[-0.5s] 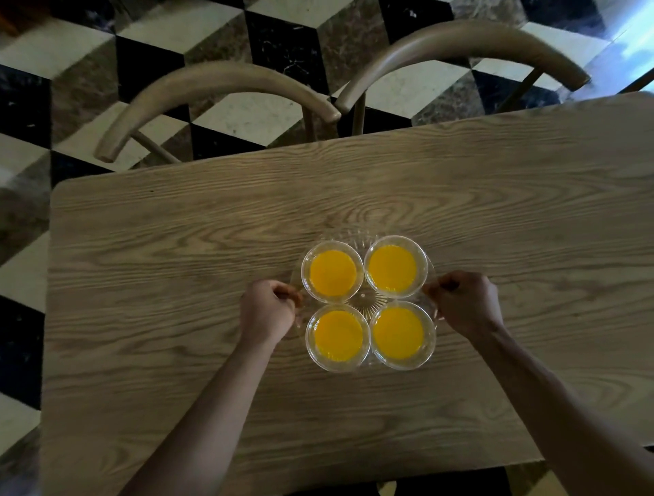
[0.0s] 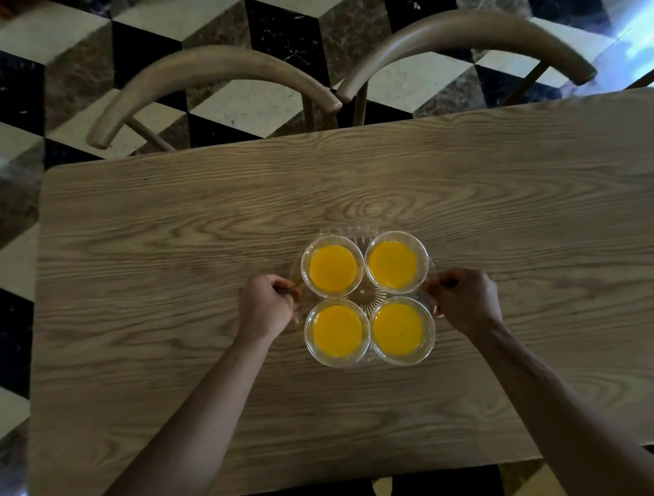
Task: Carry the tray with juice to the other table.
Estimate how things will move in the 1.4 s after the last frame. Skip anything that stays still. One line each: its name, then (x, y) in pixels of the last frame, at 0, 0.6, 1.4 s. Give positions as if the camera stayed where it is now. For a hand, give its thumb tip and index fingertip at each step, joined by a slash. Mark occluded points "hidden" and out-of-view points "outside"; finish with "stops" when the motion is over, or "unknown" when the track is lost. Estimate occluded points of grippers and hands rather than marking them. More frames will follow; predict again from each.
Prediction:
left hand: (285, 296)/(292, 288) (297, 290)/(294, 288) (292, 308)/(280, 294)
right hand: (426, 282)/(425, 285) (429, 283)/(429, 294) (450, 300)/(456, 264)

